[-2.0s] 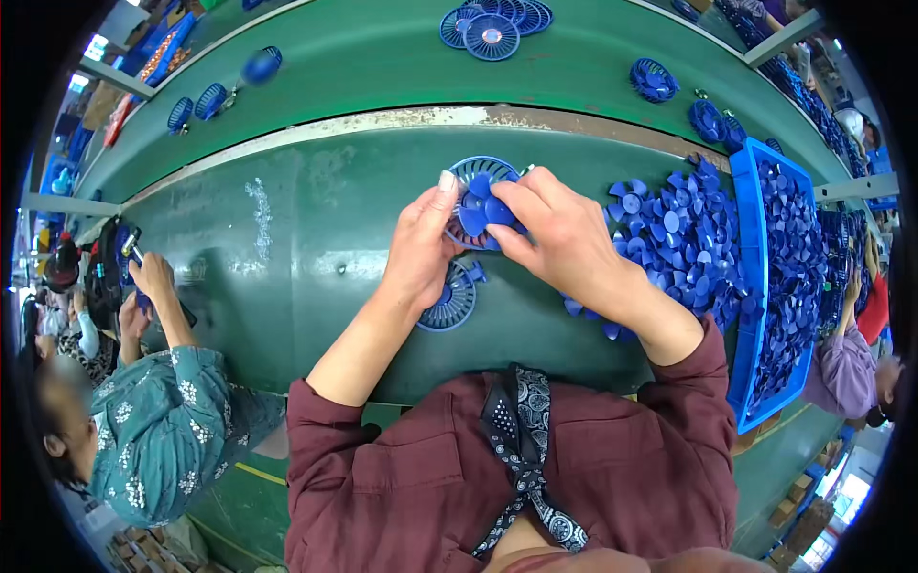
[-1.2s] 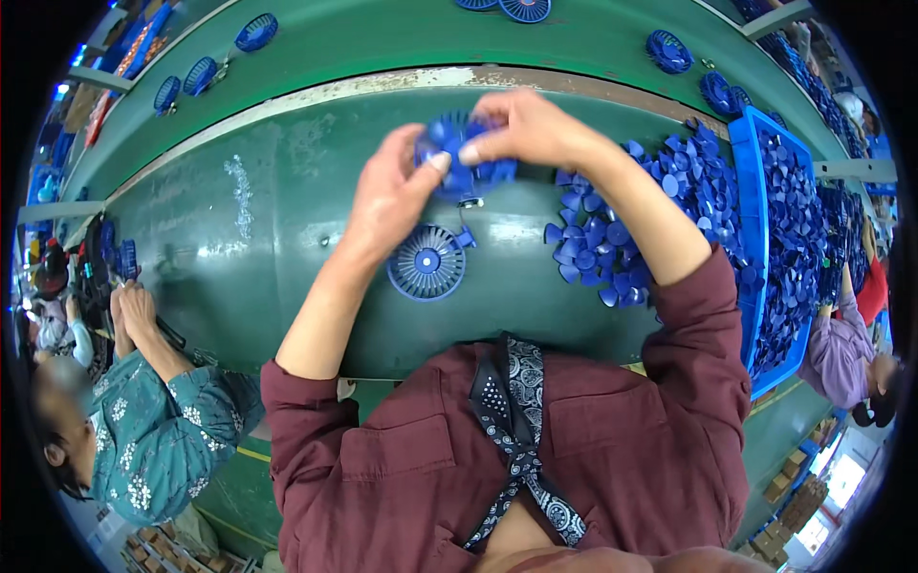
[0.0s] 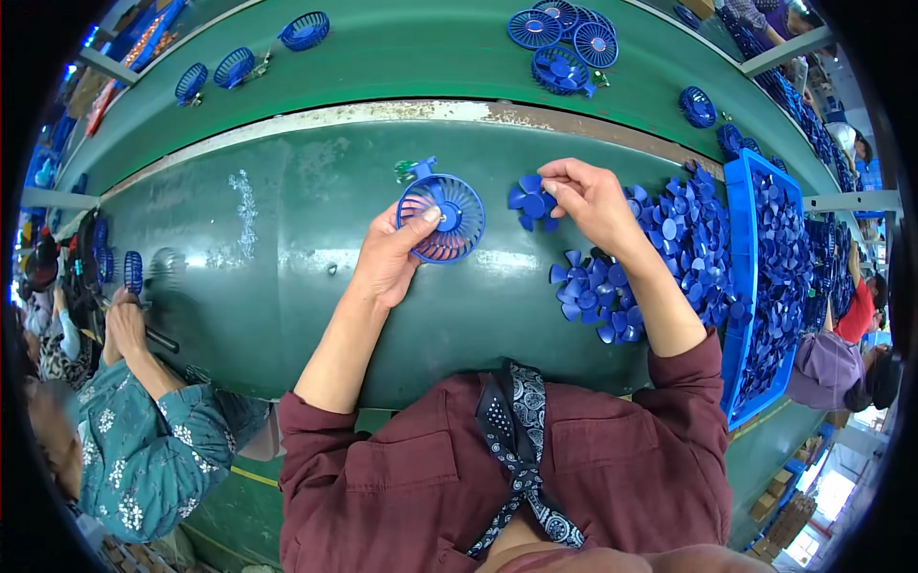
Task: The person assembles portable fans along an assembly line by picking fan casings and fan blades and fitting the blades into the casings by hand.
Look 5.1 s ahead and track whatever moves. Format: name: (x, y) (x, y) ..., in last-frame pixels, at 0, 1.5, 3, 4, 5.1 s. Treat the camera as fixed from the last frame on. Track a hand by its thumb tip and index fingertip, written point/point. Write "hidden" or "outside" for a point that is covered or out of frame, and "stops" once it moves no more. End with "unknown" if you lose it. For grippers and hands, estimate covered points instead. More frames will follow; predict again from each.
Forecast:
blue fan casing: (440, 218) (457, 232) (667, 99) stops
blue fan blade: (534, 202) (457, 227) (666, 97) stops
blue fan casing: (191, 83) (191, 83) (191, 83) (283, 165) (515, 220)
blue fan blade: hidden hidden (563, 258) (520, 276) (600, 276)
left hand: (434, 213)/(439, 201) (463, 220)/(460, 206) (350, 165)/(354, 126) (323, 180)/(324, 169) (438, 170)/(469, 183)
right hand: (550, 189)/(542, 177) (475, 223)/(483, 214) (568, 282)/(562, 249) (551, 271)/(545, 241) (538, 261)/(550, 219)

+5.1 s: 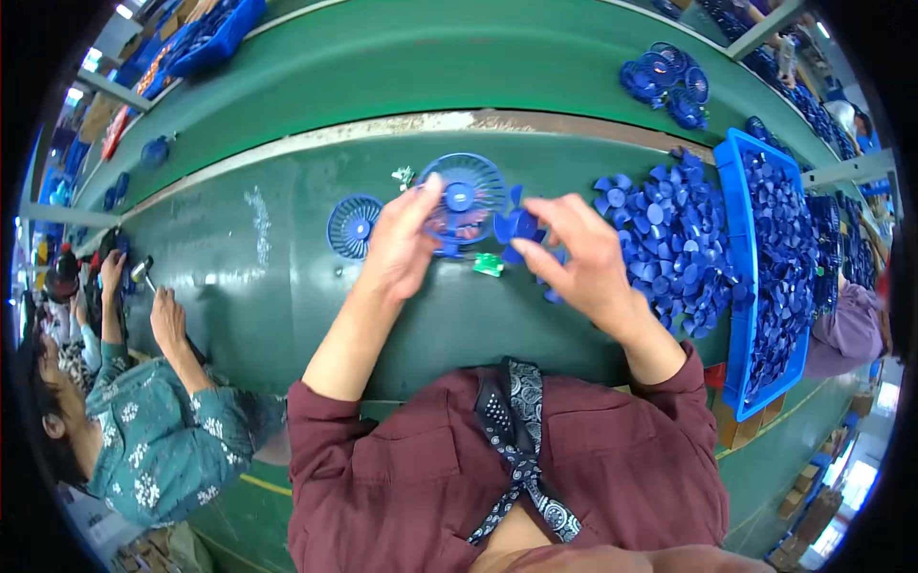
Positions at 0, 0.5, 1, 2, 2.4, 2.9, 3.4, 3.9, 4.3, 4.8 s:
blue fan casing: (439, 222) (439, 222) (439, 222) (421, 230) (451, 239) (478, 247) (492, 244) (544, 55) stops
blue fan casing: (357, 226) (357, 226) (357, 226) (357, 226) (357, 226) (357, 226) (357, 226) (362, 229) (413, 241) (438, 242)
blue fan casing: (462, 198) (485, 231) (514, 166) (642, 82) stops
blue fan blade: (516, 226) (476, 232) (509, 165) (643, 81) stops
blue fan blade: hidden hidden (564, 276) (540, 268) (545, 237) (473, 242) (488, 253) (544, 54) stops
left hand: (430, 175)/(460, 185) (479, 223)/(475, 211) (475, 194)/(463, 156) (433, 213)/(439, 214) (461, 237)/(464, 226) (476, 243)/(476, 231) (479, 250)/(466, 225) (336, 221)/(323, 205) (388, 225)/(386, 217) (564, 331)/(587, 305)
right hand: (523, 248)/(530, 210) (508, 239)/(515, 188) (532, 172)/(536, 167) (543, 269)/(541, 252) (537, 260)/(546, 227) (490, 264)/(491, 221) (489, 260)/(498, 238) (563, 223)/(564, 193) (609, 289)/(636, 250) (649, 191)/(664, 171)

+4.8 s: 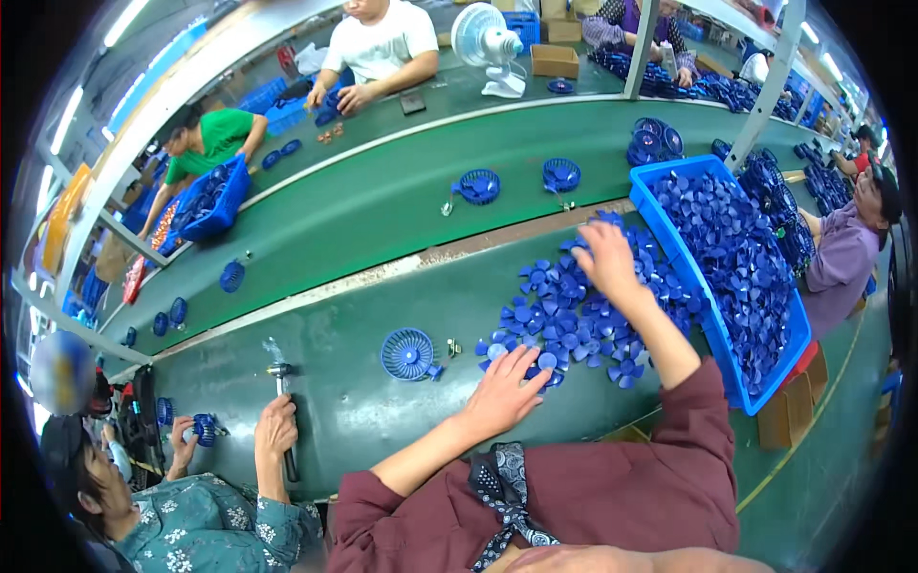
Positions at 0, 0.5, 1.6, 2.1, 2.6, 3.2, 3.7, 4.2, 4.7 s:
handful of blue fan blades: hidden hidden hidden hidden (707, 211) (702, 212) (708, 219) (708, 213) (723, 179)
left hand: (536, 398)/(546, 369) (514, 380)/(529, 357) (460, 396)/(466, 385) (514, 334)/(517, 308) (679, 237)/(669, 188) (691, 256)/(691, 195) (704, 259)/(708, 200) (699, 252)/(712, 196) (716, 229)/(729, 177)
right hand: (575, 258)/(580, 235) (589, 229)/(581, 218) (633, 367)/(650, 336) (740, 217)/(757, 203) (732, 216)/(738, 204) (722, 216)/(733, 199) (714, 234)/(724, 208) (710, 227)/(715, 208) (727, 206)/(732, 178)

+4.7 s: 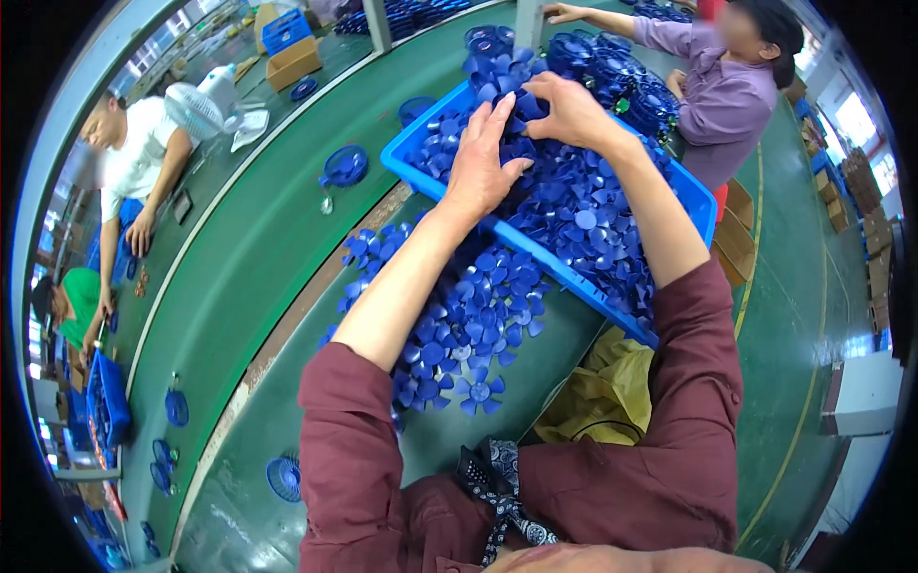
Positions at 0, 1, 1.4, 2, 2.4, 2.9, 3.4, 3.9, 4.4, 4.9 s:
handful of blue fan blades: (509, 97) (337, 410) (318, 427) (309, 443) (309, 443) (309, 443) (309, 443) hidden hidden hidden
blue fan casing: (176, 408) (176, 408) (176, 408) (210, 329) (211, 378) (253, 450) (263, 482) (256, 503) (246, 523) (201, 437)
blue fan blade: hidden hidden hidden hidden (311, 550) (300, 537) (299, 536) (215, 556) (224, 555) (195, 454)
left hand: (525, 167)/(510, 95) (378, 460)/(338, 446) (255, 437)/(232, 424) (211, 343)/(187, 338) (182, 413)/(194, 391) (241, 474)/(242, 459) (253, 488)/(255, 472) (260, 492)/(263, 473) (266, 489)/(259, 474) (276, 471)/(259, 462)
right hand: (529, 128)/(523, 87) (360, 413)/(309, 403) (313, 423)/(293, 414) (269, 417)/(252, 409) (357, 504)/(342, 492) (357, 484)/(340, 477) (358, 502)/(341, 489) (283, 494)/(262, 486) (278, 482)/(269, 461) (230, 385)/(241, 371)

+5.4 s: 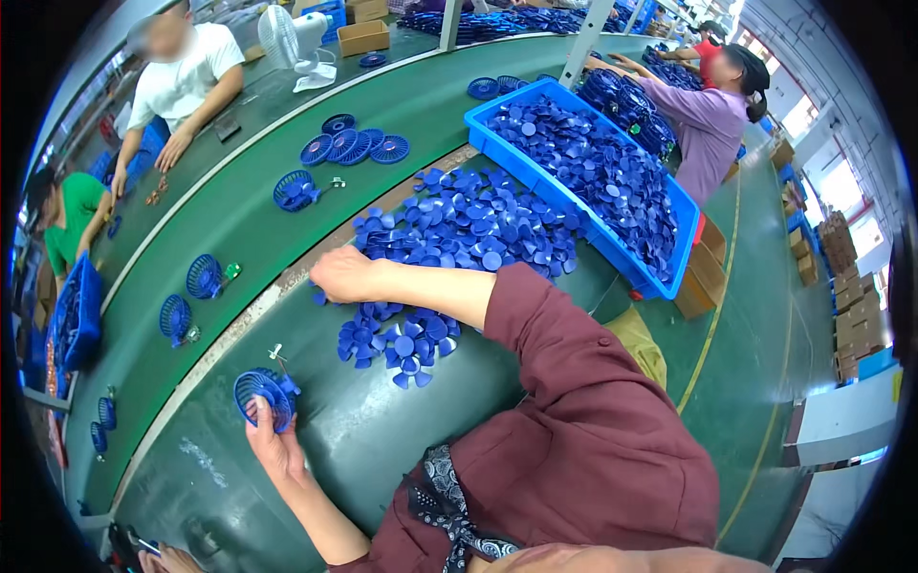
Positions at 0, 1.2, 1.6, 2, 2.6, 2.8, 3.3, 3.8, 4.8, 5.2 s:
blue fan casing: (265, 398) (281, 396) (274, 215) (258, 241) stops
blue fan blade: (327, 286) (274, 397) (272, 215) (258, 240) stops
blue fan casing: (205, 275) (205, 275) (205, 275) (254, 247) (261, 396) (284, 411) (248, 390) (251, 408) (269, 415) (257, 444)
blue fan casing: (175, 317) (175, 317) (196, 293) (218, 284) (236, 427) (238, 434) (243, 452) stops
blue fan blade: hidden hidden hidden (269, 375) (291, 413) (289, 413) (276, 429) (283, 448) (226, 446) (228, 475)
left hand: (255, 401)/(256, 393) (293, 390)/(281, 382) (216, 313)/(197, 287) (237, 270)/(238, 263) (250, 422)/(251, 413) (262, 434)/(251, 414) (225, 386)/(228, 382) (253, 404)/(260, 397) (286, 394)/(294, 382) (304, 400)/(293, 389)
right hand: (326, 292)/(325, 285) (311, 392)/(304, 363) (305, 210)/(312, 185) (362, 363)/(346, 358) (356, 388)/(347, 384) (353, 398)/(346, 393) (335, 371)/(326, 361) (359, 397)/(350, 399) (313, 404)/(292, 388) (314, 400)/(287, 374)

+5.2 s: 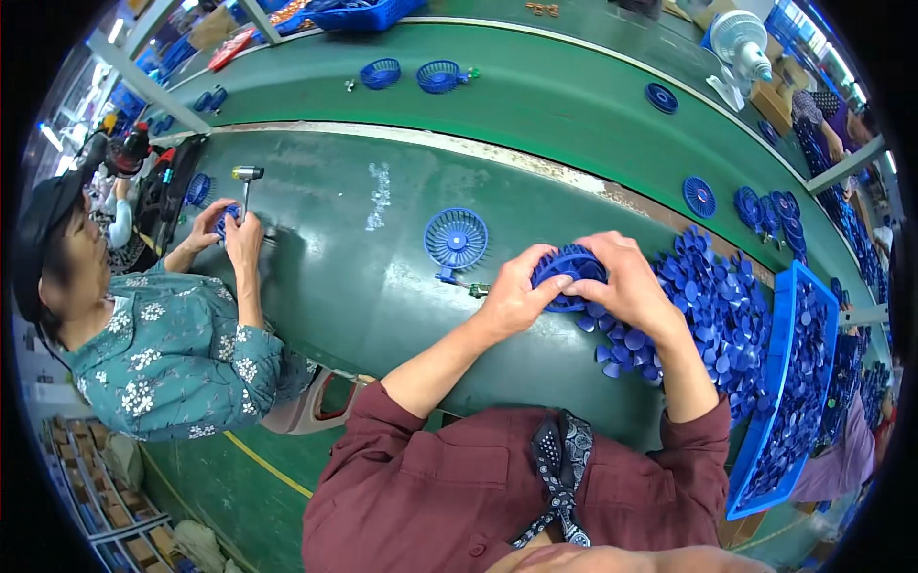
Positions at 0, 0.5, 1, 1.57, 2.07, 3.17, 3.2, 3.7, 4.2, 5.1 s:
blue fan casing: (569, 278) (614, 174) (707, 173) stops
blue fan casing: (456, 238) (456, 238) (522, 247) (542, 248) (559, 269) (632, 144) stops
blue fan blade: (568, 279) (612, 172) (708, 172) stops
blue fan blade: hidden (593, 298) (590, 305) (567, 328) (554, 266) (633, 142) stops
blue fan casing: (439, 76) (439, 76) (439, 76) (439, 76) (439, 76) (439, 76) (439, 76) (566, 96) (539, 239) (573, 263)
blue fan casing: (380, 73) (380, 73) (380, 73) (380, 73) (380, 73) (380, 73) (380, 73) (519, 93) (465, 239) (454, 259)
blue fan blade: hidden hidden hidden hidden hidden (631, 343) (631, 343) (631, 343) (631, 343) (608, 353)
left hand: (565, 277)/(560, 258) (446, 195)/(425, 182) (508, 224)/(511, 230) (527, 227)/(539, 235) (559, 262)/(557, 255) (545, 202)/(550, 164) (522, 177)/(531, 141) (532, 111)/(542, 105) (485, 255)/(489, 245) (542, 224)/(539, 224)
right hand: (573, 287)/(581, 249) (636, 190)/(649, 166) (590, 315)/(597, 297) (578, 334)/(574, 308) (562, 286)/(566, 255) (510, 368)/(510, 344) (506, 369)/(505, 346) (500, 382)/(495, 367) (506, 364)/(503, 353) (627, 342)/(631, 332)

